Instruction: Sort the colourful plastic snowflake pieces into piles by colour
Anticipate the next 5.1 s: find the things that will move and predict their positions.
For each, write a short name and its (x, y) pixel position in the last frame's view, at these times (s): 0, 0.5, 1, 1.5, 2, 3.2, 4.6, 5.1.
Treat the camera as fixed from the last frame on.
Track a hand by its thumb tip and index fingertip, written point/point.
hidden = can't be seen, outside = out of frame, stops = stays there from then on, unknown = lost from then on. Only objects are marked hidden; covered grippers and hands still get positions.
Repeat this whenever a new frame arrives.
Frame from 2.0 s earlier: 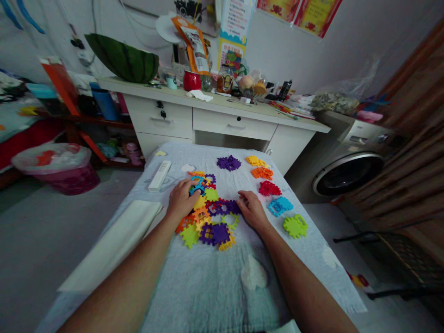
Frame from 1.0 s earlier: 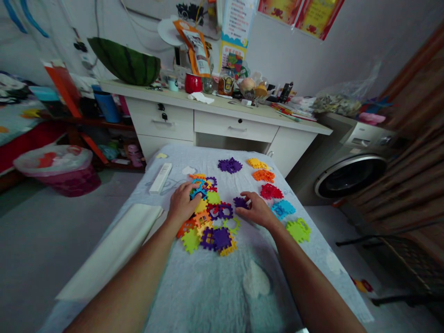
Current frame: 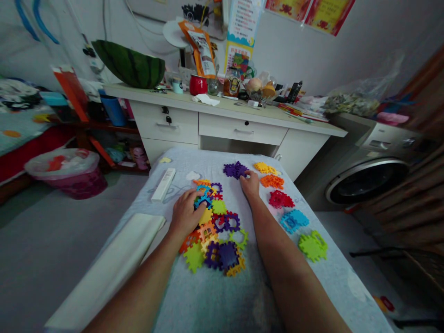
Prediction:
lime green snowflake piece: (219, 206) (219, 206) (220, 203) (230, 187) (226, 192) (315, 242) (310, 256) (310, 256)
solid purple snowflake piece: (228, 255) (228, 255) (228, 255) (228, 255) (228, 255) (228, 255) (228, 255) (228, 238)
purple window snowflake piece: (214, 255) (214, 255) (214, 255) (214, 255) (214, 255) (214, 255) (214, 255) (214, 239)
right hand: (242, 177)/(244, 173) (226, 189)/(225, 188) (222, 205)/(219, 202) (234, 191)/(227, 187) (227, 201)/(225, 184) (311, 247)/(309, 231) (248, 261)/(245, 231) (215, 257)/(223, 219)

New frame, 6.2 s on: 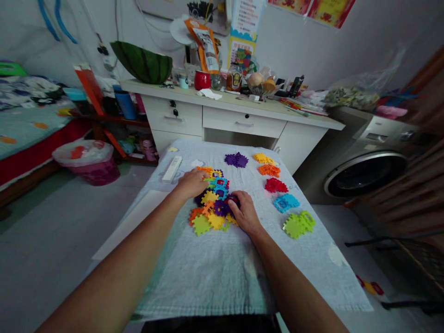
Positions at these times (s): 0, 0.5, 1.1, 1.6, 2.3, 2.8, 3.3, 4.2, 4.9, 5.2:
purple ring snowflake piece: (218, 174) (217, 173) (227, 183) (234, 195) (238, 196) (241, 190) (242, 191) (240, 185) (237, 162) (236, 161)
solid purple snowflake piece: (232, 203) (232, 203) (232, 208) (231, 212) (233, 211) (238, 207) stops
purple window snowflake piece: (221, 208) (221, 208) (220, 214) (220, 220) (223, 216) (227, 208) stops
bunch of mixed-colour snowflake pieces: (213, 203) (213, 204) (214, 211) (214, 214) (217, 209) stops
left hand: (207, 182)/(207, 179) (222, 176)/(212, 164) (227, 180)/(226, 177) (227, 193)/(234, 196) (219, 239)/(215, 198) (215, 213)/(213, 196) (205, 195)/(206, 188) (204, 193)/(206, 191) stops
right hand: (229, 201)/(229, 196) (229, 201)/(229, 195) (235, 198)/(233, 191) (236, 200)/(235, 190) (234, 201)/(234, 197) (247, 195)/(243, 192) (249, 192)/(247, 192) (244, 187)/(248, 189) (236, 165)/(239, 165) (235, 166)/(238, 165)

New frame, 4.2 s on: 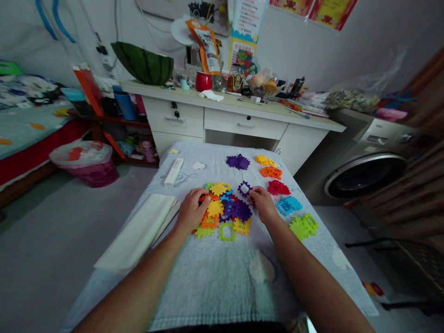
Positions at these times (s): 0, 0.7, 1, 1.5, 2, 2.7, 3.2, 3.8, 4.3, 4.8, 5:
purple ring snowflake piece: (244, 189) (239, 164) (239, 163) (239, 164) hidden hidden hidden hidden hidden hidden hidden
solid purple snowflake piece: (242, 211) (242, 211) (242, 211) (242, 211) (244, 209) (249, 203) (250, 195) (249, 196) (247, 189) (237, 169) (236, 164)
right hand: (248, 190)/(252, 192) (238, 168)/(242, 167) (238, 168)/(241, 167) (243, 195)/(242, 193) (243, 217)/(242, 205) (252, 202)/(253, 197) (253, 199)/(252, 197) (253, 195)/(251, 195) (252, 189)/(250, 186) (240, 171)/(242, 168) (238, 167)/(241, 164)

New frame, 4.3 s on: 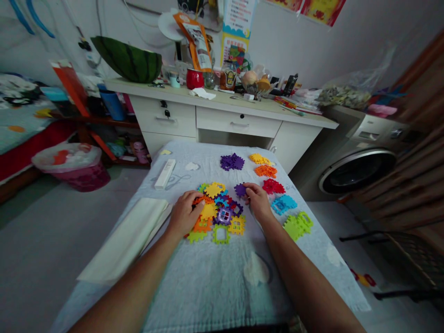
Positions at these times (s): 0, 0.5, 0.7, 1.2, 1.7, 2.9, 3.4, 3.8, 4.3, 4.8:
solid purple snowflake piece: (241, 190) (231, 170) (229, 165) (228, 164) hidden hidden hidden hidden hidden hidden
purple window snowflake piece: (225, 216) (225, 216) (225, 216) (225, 216) (223, 216) (227, 174) (230, 164) (231, 162) hidden hidden
left hand: (202, 201)/(203, 198) (202, 202)/(204, 197) (202, 202)/(204, 197) (202, 202)/(203, 197) (202, 202)/(203, 198) (202, 202)/(203, 198) (202, 202)/(203, 198) (202, 202)/(203, 197) (204, 204)/(200, 188) (204, 204)/(204, 194)
right hand: (246, 190)/(244, 186) (234, 171)/(236, 168) (232, 167)/(235, 163) (235, 174)/(236, 171) (226, 214)/(226, 206) (230, 173)/(235, 172) (232, 160)/(238, 161) (220, 173)/(219, 172) (204, 188)/(202, 196) (233, 211)/(233, 196)

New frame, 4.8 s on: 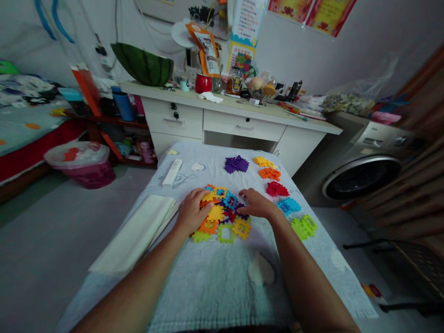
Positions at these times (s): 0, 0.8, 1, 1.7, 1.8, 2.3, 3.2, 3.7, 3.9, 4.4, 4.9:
purple frame snowflake piece: (242, 211) (242, 198) (239, 189) (238, 172) (239, 170) (237, 166) (238, 165) hidden hidden hidden hidden
right hand: (239, 211)/(238, 197) (242, 197)/(243, 194) (240, 187)/(242, 184) (239, 169)/(243, 171) (239, 167)/(244, 170) (238, 168)/(241, 166) (235, 197)/(234, 195) (239, 210)/(237, 205) (237, 210)/(236, 204) (240, 205)/(236, 204) (231, 206)/(232, 196)

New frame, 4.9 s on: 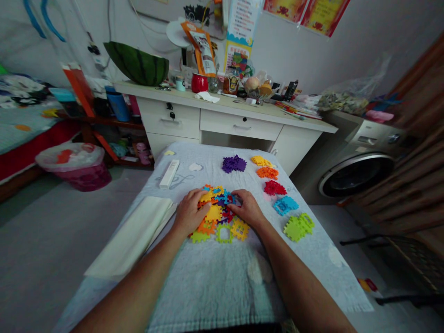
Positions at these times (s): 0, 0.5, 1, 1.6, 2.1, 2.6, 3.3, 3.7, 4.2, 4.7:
blue snowflake piece: (231, 198) (237, 196) (276, 201) (282, 205) (282, 206) (282, 206) hidden hidden hidden hidden
red snowflake piece: hidden (235, 210) (235, 210) (235, 210) (234, 209) (235, 208) (254, 192) (270, 186) stops
right hand: (229, 205)/(230, 196) (241, 193)/(239, 199) (279, 196)/(276, 196) (287, 203)/(285, 201) (236, 207)/(233, 204) (234, 216)/(231, 209) (258, 193)/(257, 189) (275, 184)/(273, 183) (272, 184)/(273, 185) (232, 202)/(231, 193)

